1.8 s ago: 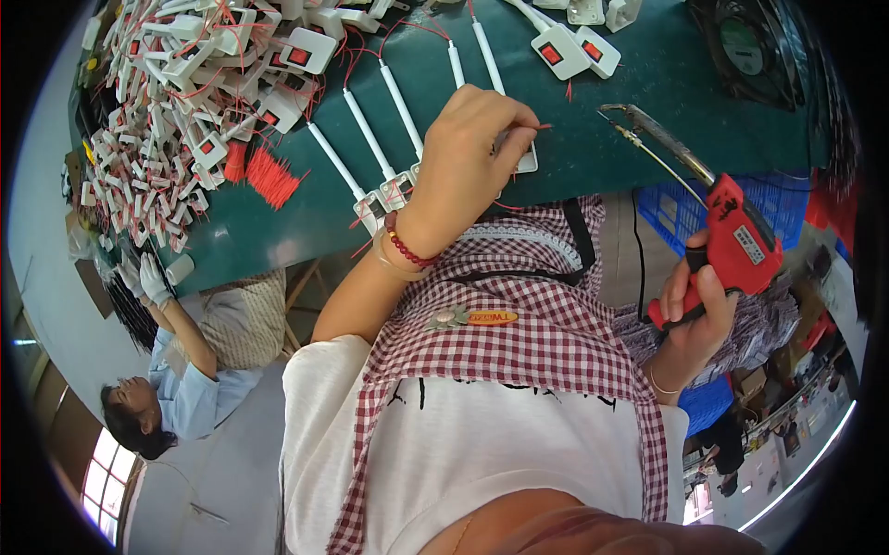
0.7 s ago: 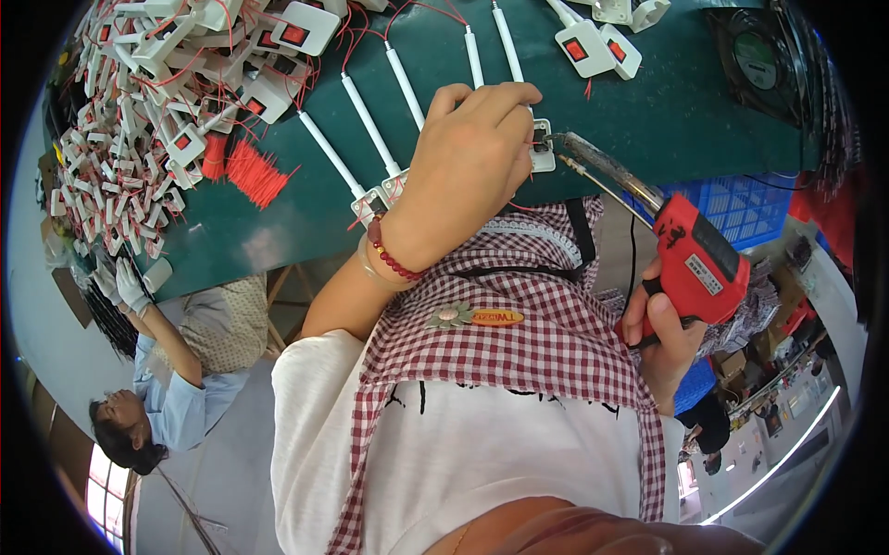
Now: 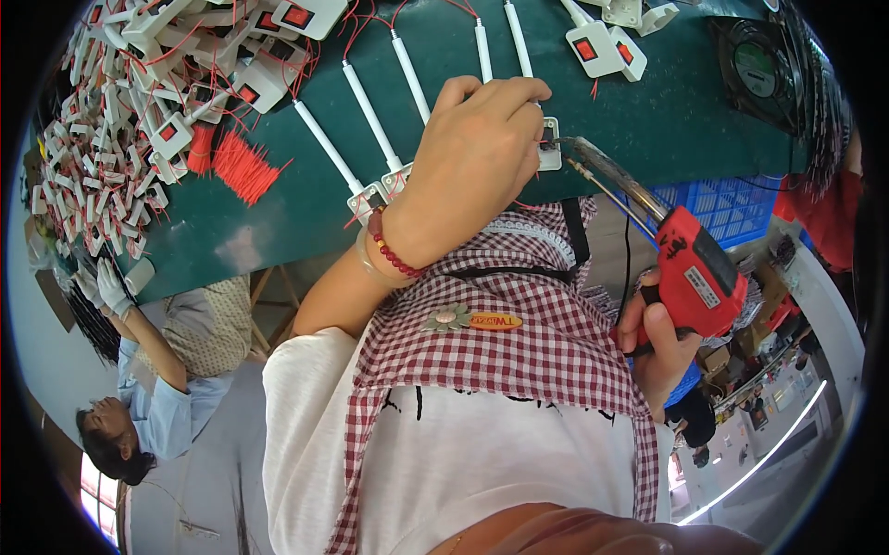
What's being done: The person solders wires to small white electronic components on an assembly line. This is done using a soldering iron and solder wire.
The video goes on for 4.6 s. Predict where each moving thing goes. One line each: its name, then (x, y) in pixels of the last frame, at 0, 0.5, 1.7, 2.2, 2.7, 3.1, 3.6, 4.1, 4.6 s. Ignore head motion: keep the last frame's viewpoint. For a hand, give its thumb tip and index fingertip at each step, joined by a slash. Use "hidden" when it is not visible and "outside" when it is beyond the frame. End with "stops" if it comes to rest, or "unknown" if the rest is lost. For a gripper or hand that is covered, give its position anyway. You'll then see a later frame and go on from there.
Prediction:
red soldering gun: (690, 268) (691, 267) (699, 266) (710, 258) (752, 260) (750, 256) (746, 264) (723, 242) (711, 225)
white switch housing with stem: (593, 47) (593, 47) (593, 47) (593, 47) (608, 55) (574, 100) (566, 101) (565, 103) (574, 107)
left hand: (534, 135)/(528, 132) (532, 136)/(529, 134) (531, 135)/(528, 134) (531, 135)/(529, 131) (600, 43)/(620, 32) (532, 79)/(559, 78) (579, 127)/(586, 122) (542, 98)/(542, 92) (551, 103)/(553, 98)
right hand: (655, 303)/(651, 280) (658, 298)/(653, 267) (665, 302)/(661, 264) (676, 290)/(669, 255) (722, 280)/(718, 244) (725, 274)/(720, 241) (721, 281)/(716, 250) (699, 266)/(688, 234) (681, 260)/(676, 232)

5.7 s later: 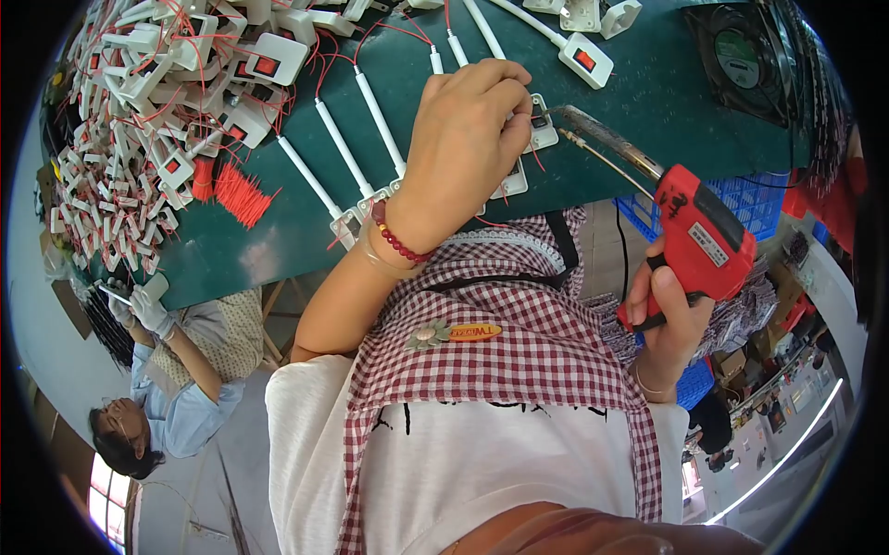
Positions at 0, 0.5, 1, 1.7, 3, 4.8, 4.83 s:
red soldering gun: (696, 229) (700, 230) (699, 227) (709, 226) (748, 238) stops
white switch housing with stem: (585, 60) (585, 60) (585, 60) (585, 60) (580, 101) (580, 140) (578, 144)
right hand: (663, 268)/(660, 246) (668, 267)/(663, 238) (669, 265)/(663, 234) (682, 261)/(672, 229) (724, 257)/(714, 227) (721, 251)/(716, 221) (721, 251)/(716, 221)

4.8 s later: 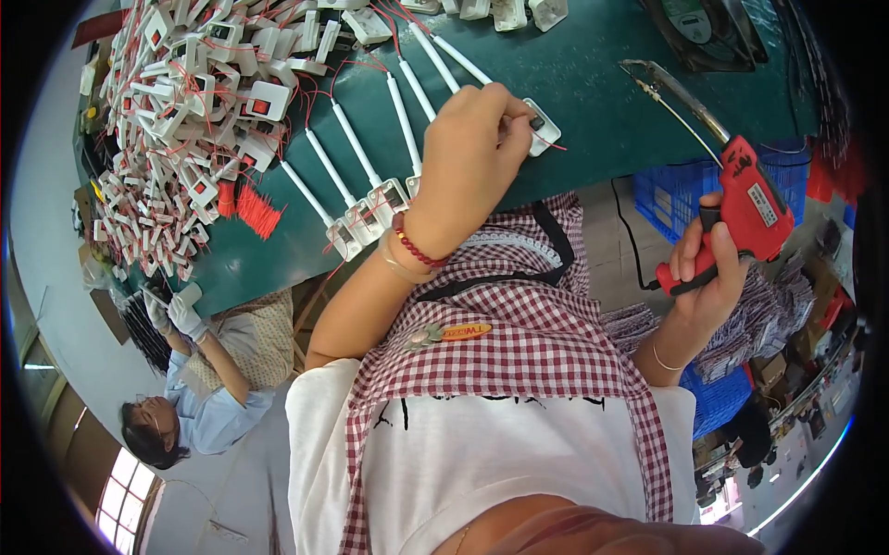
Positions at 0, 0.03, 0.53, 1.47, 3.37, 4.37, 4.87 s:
red soldering gun: (749, 200) (749, 198) (745, 206) (706, 238) (721, 252) (730, 239) (702, 231)
white switch housing with stem: (538, 126) (537, 130) (531, 141) (511, 150) stops
left hand: (515, 118)/(515, 110) (517, 116)/(515, 110) (519, 118)/(517, 109) (515, 151)/(512, 149) unknown
right hand: (721, 223)/(711, 192) (720, 223)/(711, 191) (720, 234)/(706, 200) (678, 284)/(674, 250) (683, 291)/(684, 256) (703, 281)/(691, 239) (672, 285)/(648, 232)

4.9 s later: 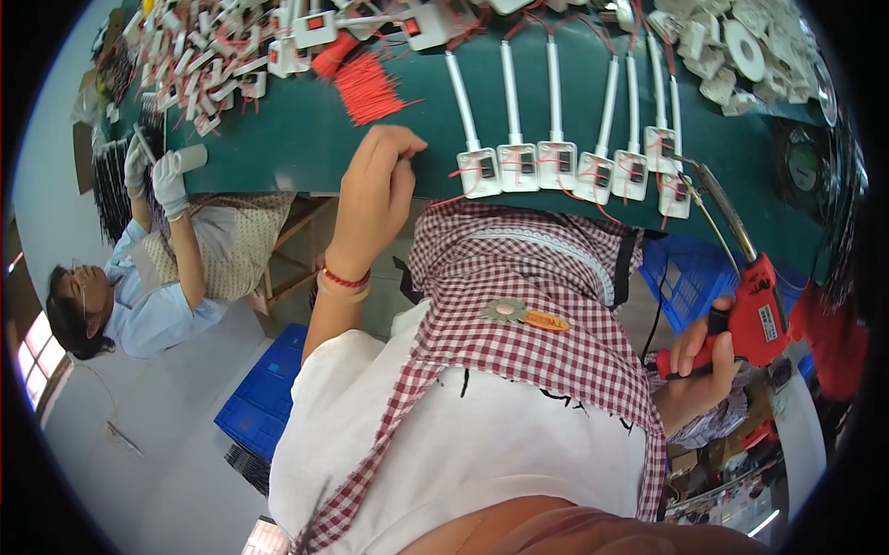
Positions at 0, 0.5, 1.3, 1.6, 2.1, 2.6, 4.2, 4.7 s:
red soldering gun: (757, 309) (760, 305) (755, 291) (755, 291) (718, 284) (690, 272) (695, 274) (713, 277)
short red wires: hidden hidden (413, 85) (430, 92) (500, 148) (531, 168) hidden (521, 163)
left hand: (409, 163)/(416, 145) (405, 97)/(398, 94) (414, 94)/(399, 93) (429, 97)/(421, 91) (485, 149)/(477, 141) (518, 175)/(515, 171) unknown
right hand: (727, 338)/(720, 296) (731, 329)/(725, 291) (731, 312)/(723, 277) (730, 314)/(723, 278) (695, 318)/(687, 282) (660, 310)/(659, 280) (664, 311)/(662, 284) (686, 315)/(679, 285)

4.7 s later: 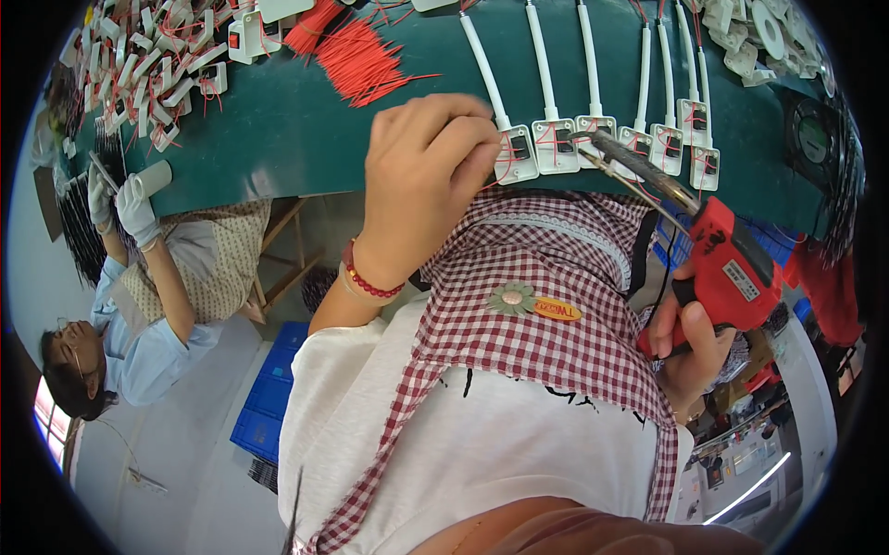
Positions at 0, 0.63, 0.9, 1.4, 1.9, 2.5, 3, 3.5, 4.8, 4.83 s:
short red wires: (501, 143) (555, 145) (558, 145) (555, 147) (554, 147) (553, 147) (555, 146) hidden (453, 149) (438, 137)
left hand: (495, 156)/(490, 149) (543, 147)/(541, 143) stops
right hand: (698, 304)/(686, 266) (690, 302)/(681, 270) (682, 301)/(676, 273) (681, 297)/(674, 277) (683, 296)/(673, 271) (685, 303)/(674, 273) (684, 298)/(672, 272) (683, 305)/(675, 274) (708, 299)/(696, 265) (708, 300)/(696, 266)

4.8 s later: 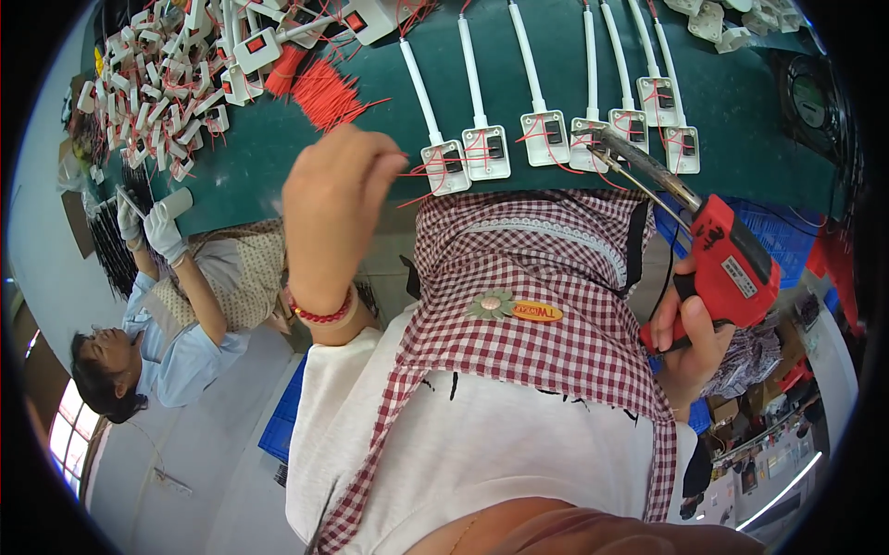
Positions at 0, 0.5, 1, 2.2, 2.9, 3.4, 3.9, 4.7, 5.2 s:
red soldering gun: (724, 258) (720, 261) (706, 254) (710, 259) (723, 262) (734, 265) (726, 274) stops
short red wires: (406, 157) (541, 142) (543, 145) (547, 150) (547, 149) (573, 147) (591, 151) (593, 152) hidden
left hand: (399, 160)/(385, 157) (527, 144)/(523, 137) (524, 144)/(525, 144) (530, 148)/(531, 147) (531, 149)/(533, 146) (555, 148)/(558, 148) (576, 147)/(581, 145) (577, 151)/(583, 150) unknown
right hand: (696, 297)/(685, 260) (692, 299)/(683, 265) (675, 296)/(669, 266) (678, 301)/(674, 274) (693, 301)/(683, 270) (706, 300)/(696, 269) (698, 306)/(692, 280) stops

